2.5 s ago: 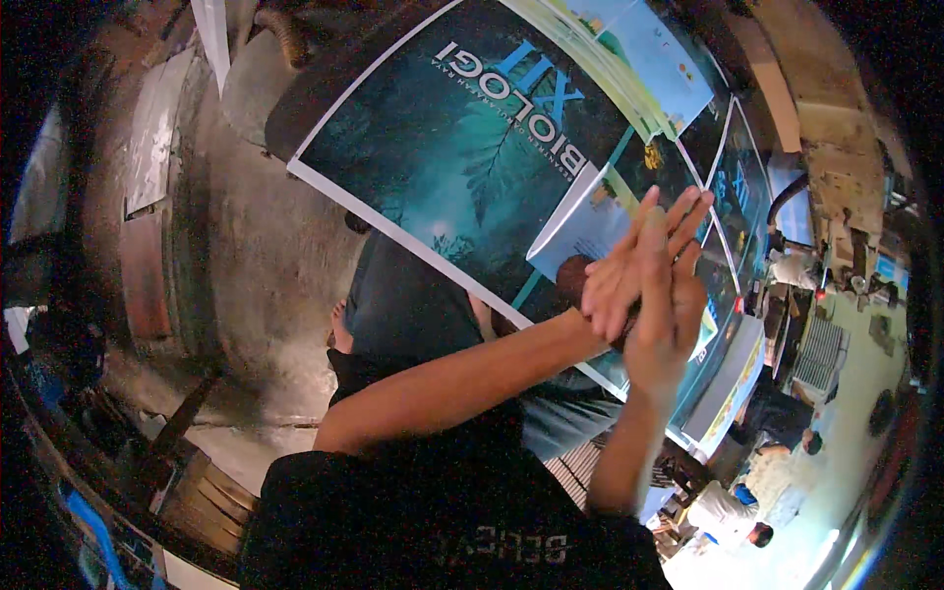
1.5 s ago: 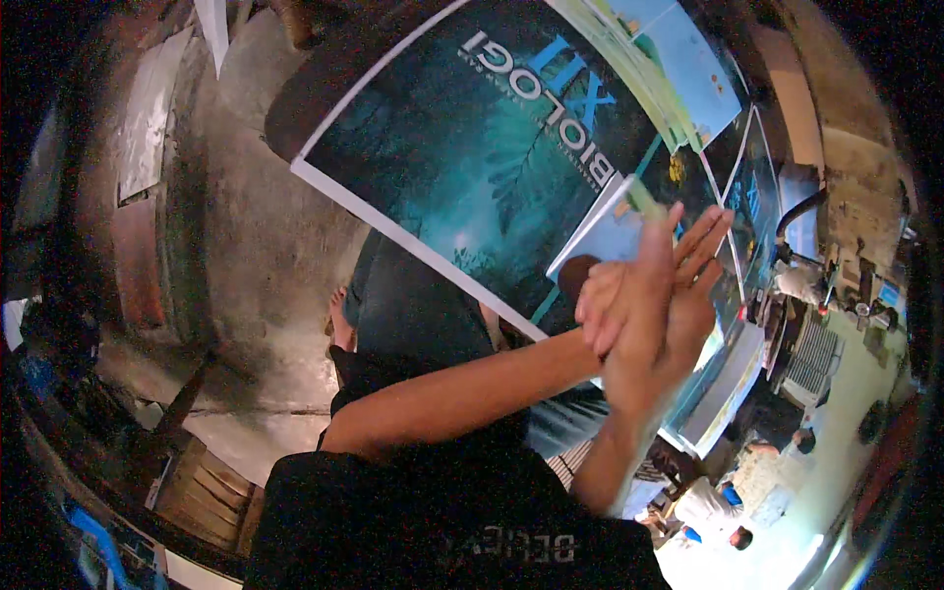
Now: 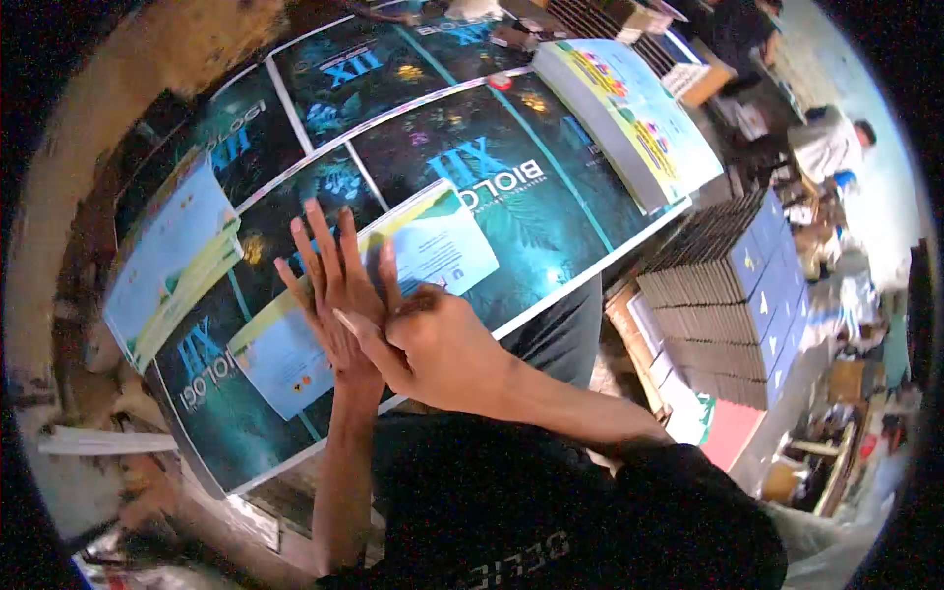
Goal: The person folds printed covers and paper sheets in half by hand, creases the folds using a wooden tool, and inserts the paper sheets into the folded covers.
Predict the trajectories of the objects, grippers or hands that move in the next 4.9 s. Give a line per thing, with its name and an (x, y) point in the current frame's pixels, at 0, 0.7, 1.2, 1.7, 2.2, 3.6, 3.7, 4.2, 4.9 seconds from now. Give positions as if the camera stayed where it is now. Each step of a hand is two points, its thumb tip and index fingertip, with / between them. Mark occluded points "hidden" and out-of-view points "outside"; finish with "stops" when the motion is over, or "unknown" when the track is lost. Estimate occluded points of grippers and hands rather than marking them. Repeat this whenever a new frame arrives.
dark wooden creasing tool: (423, 298) (486, 216) (479, 230) (527, 219) (568, 212) (567, 205) (566, 201) (567, 199) (463, 212)
bunch of light blue printed covers: (366, 295) (366, 292) (362, 291) (362, 291) (362, 293) (349, 270) (349, 271) (347, 265) (328, 267)
left hand: (377, 246)/(341, 214) (378, 254)/(352, 209) (359, 292)/(344, 269) (369, 350)/(346, 317) (357, 350)/(349, 318) (355, 336)/(345, 310) (345, 334)/(341, 309) (352, 332)/(342, 304) (328, 324)/(327, 285)
right hand: (373, 316)/(390, 315) (447, 196)/(470, 252) (450, 198)/(467, 249) (538, 175)/(541, 229) (540, 168)/(552, 236) (532, 181)/(549, 233) (528, 176)/(549, 232) (529, 177)/(553, 233) (398, 163)/(457, 233)

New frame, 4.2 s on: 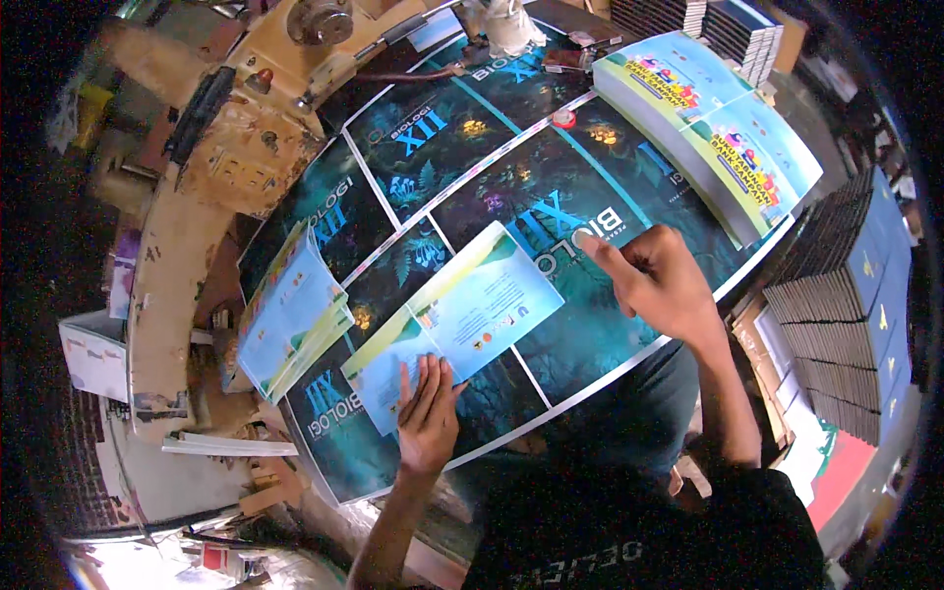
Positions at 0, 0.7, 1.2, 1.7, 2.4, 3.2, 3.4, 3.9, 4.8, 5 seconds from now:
dark wooden creasing tool: (637, 263) (533, 291) (458, 311) (454, 369) (474, 334) (497, 293) (509, 305) (538, 331) (528, 263) (533, 280)
bunch of light blue printed covers: (448, 327) (430, 333) (428, 341) (450, 332) (445, 324) (437, 333) (464, 336) (444, 355) (454, 349) (451, 351)
left hand: (455, 386)/(444, 364) (434, 380)/(428, 350) (389, 350)/(363, 317) (384, 343)/(348, 317) (374, 349)/(344, 323) (446, 293)/(411, 260) (473, 300)/(437, 271) (498, 291)/(463, 255) (510, 287)/(467, 253) (508, 296)/(466, 260)
right hand: (592, 246)/(627, 299) (440, 277)/(515, 323) (394, 319)/(468, 341) (405, 364)/(399, 356) (387, 401)/(385, 387) (457, 284)/(510, 321) (474, 292)/(544, 350) (490, 292)/(538, 342) (488, 169)/(541, 252) (465, 222)/(507, 254)

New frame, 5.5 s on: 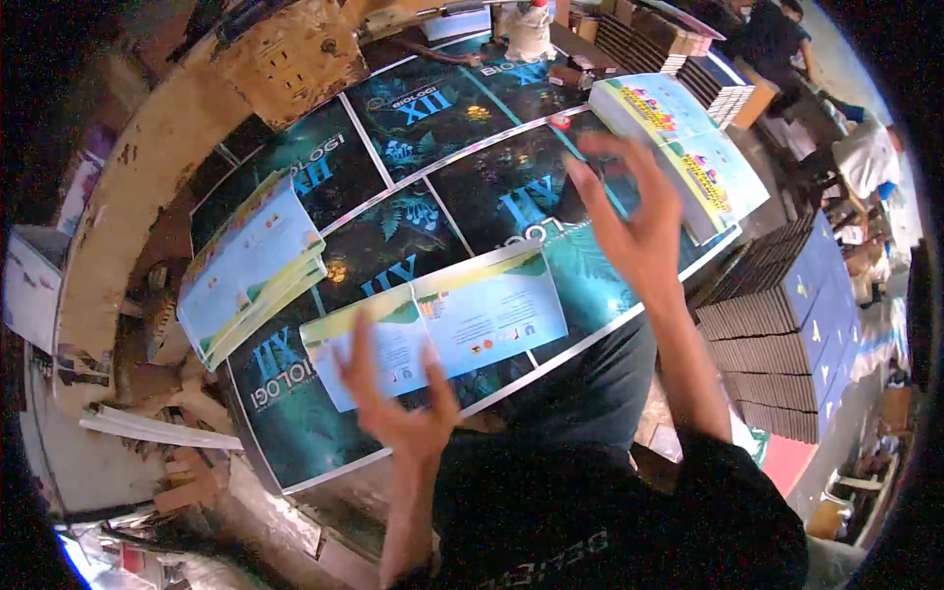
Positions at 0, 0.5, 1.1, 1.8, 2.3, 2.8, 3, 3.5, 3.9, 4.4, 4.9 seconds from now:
bunch of light blue printed covers: (432, 324) (435, 331) (441, 337) (430, 339) (448, 347) (466, 281) (244, 238) (331, 224) (385, 352) (244, 265) (252, 264)
creased white paper sheet: hidden hidden (471, 430) (482, 449) (482, 449) (482, 449) (482, 449) (482, 449) (482, 449) (459, 369) (470, 366)
left hand: (427, 346)/(368, 316) (357, 404)/(316, 389) (414, 451)/(389, 416) (379, 395)/(266, 351) (429, 392)/(433, 381) (380, 378)/(373, 349) (374, 369)/(317, 307) (344, 314)/(308, 311) (326, 376)/(316, 356) (244, 288)/(245, 281) (269, 298)/(264, 306)
right hand: (572, 174)/(583, 147) (539, 346)/(567, 279) (558, 340)/(560, 326) (538, 323)/(564, 262) (568, 344)/(595, 302) (519, 347)/(565, 200) (496, 422)/(480, 173) (450, 331)/(501, 175) (501, 327)/(506, 206) (545, 265)/(546, 254) (552, 270)/(550, 262)

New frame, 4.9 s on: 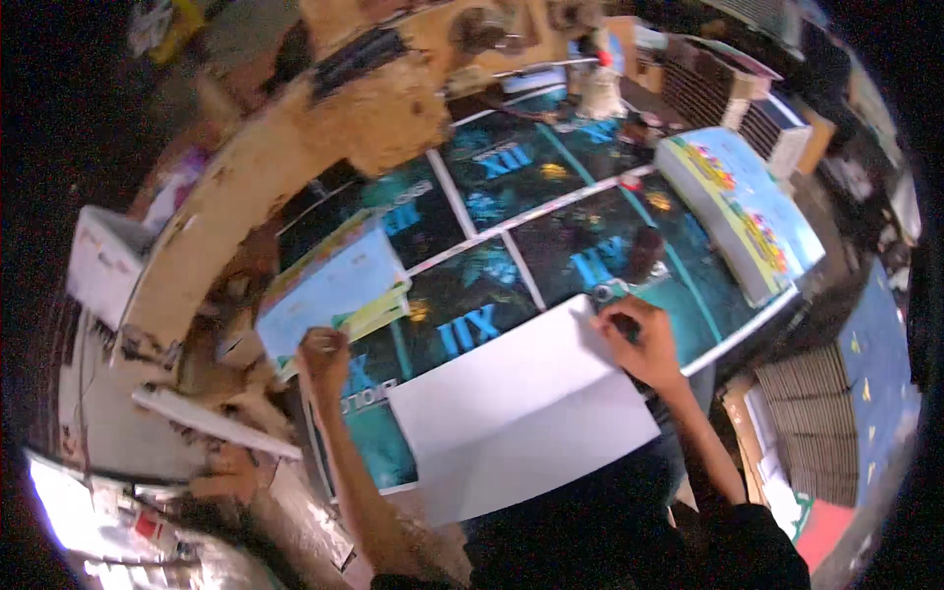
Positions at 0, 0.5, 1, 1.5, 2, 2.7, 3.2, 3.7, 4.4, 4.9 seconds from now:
creased white paper sheet: (524, 410) (527, 409) (527, 409) (527, 409) (524, 401) (606, 359) (606, 359) (501, 402) (763, 172) (744, 205)
bunch of light blue printed covers: (745, 206) (745, 206) (739, 191) (726, 189) (748, 197) (491, 414) (482, 377) (520, 441) (409, 366) (417, 381)
left hand: (343, 327)/(337, 334) (384, 265)/(330, 254) (458, 551)/(456, 578) outside (516, 445)/(494, 407) (378, 427)/(381, 406) (378, 434)/(353, 411) (420, 467)/(400, 446) (375, 463)/(353, 442) (361, 450)/(335, 443)
right hand: (608, 326)/(607, 318) (690, 266)/(700, 258) (733, 246)/(752, 232) (743, 248)/(757, 243) (800, 188)/(794, 174) (594, 453)/(572, 441) (607, 353)/(605, 326) (609, 368)/(622, 344) (825, 221)/(838, 225) (589, 352)/(595, 302)

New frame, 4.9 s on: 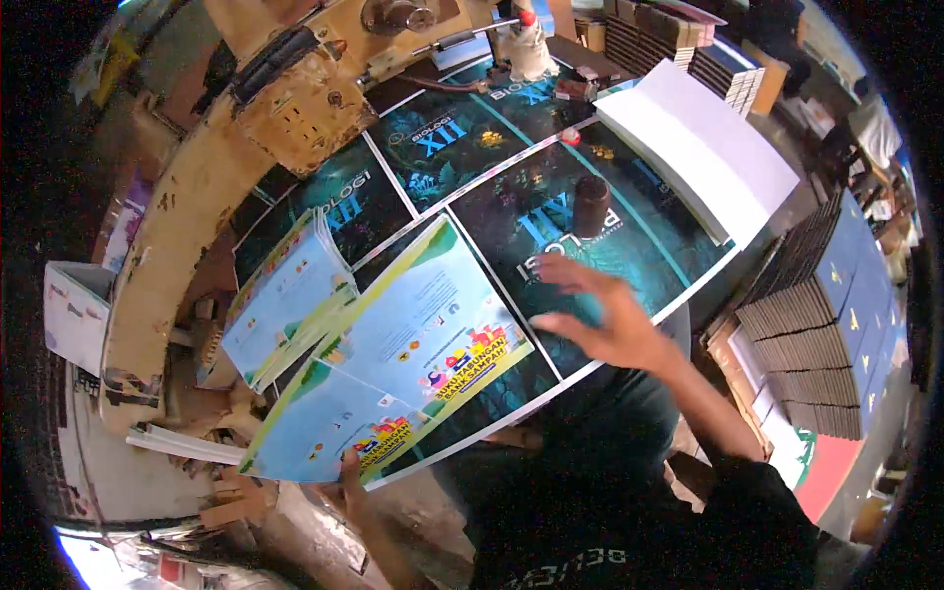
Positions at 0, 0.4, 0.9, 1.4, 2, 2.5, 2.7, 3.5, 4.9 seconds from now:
bunch of light blue printed covers: (386, 369) (449, 404) (511, 475) (512, 468) (512, 418) (481, 392) (491, 389) (489, 395) (489, 397)
left hand: (342, 446)/(317, 443) (363, 461)/(344, 454) (365, 466)/(352, 461) (372, 477)/(357, 469) (383, 461)/(365, 451) (409, 450)/(380, 436) (440, 486)/(381, 444) (447, 508)/(421, 453) (414, 461)/(391, 438)
right hand: (551, 314)/(551, 262) (555, 335)/(551, 321) (590, 398)/(592, 380) (602, 408)/(597, 396) (607, 350)/(609, 323) (597, 341)/(600, 336) (599, 342)/(602, 336) (643, 367)/(596, 346) (599, 355)/(581, 332)

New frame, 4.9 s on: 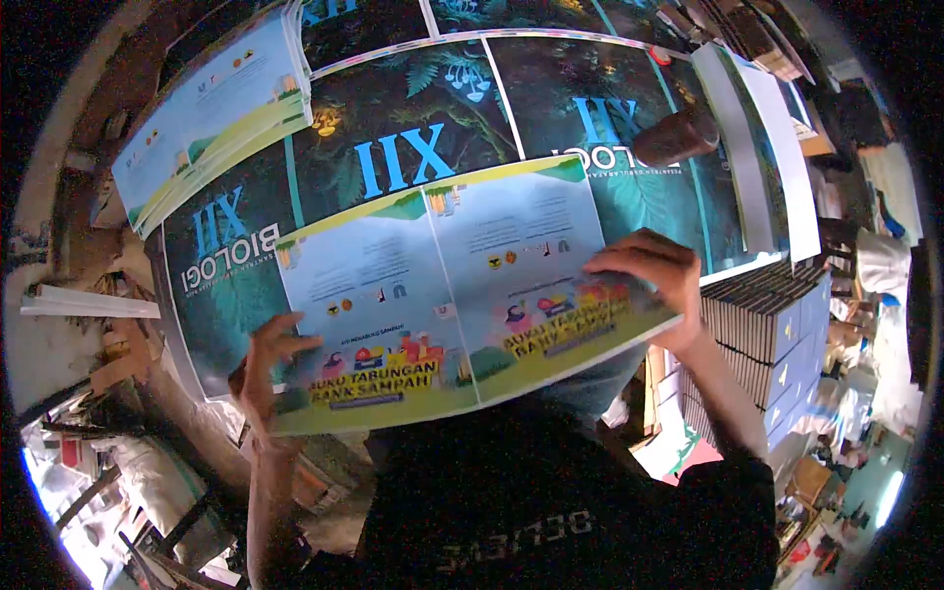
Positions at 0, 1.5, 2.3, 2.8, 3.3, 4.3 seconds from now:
dark wooden creasing tool: (674, 139) (664, 129) (482, 278) (532, 276) (645, 268) (635, 234)
bunch of light blue printed covers: (454, 302) (437, 235) (435, 231) (431, 232) stops
left hand: (325, 362)/(300, 326) (464, 174)/(424, 110) (459, 187)/(417, 117) (470, 168)/(434, 111) (518, 164)/(487, 103) (543, 174)/(534, 101)
right hand: (605, 298)/(599, 263) (665, 67)/(649, 88) (430, 239)/(448, 271) (508, 180)/(529, 270) (672, 168)/(629, 246) (636, 167)/(605, 232)

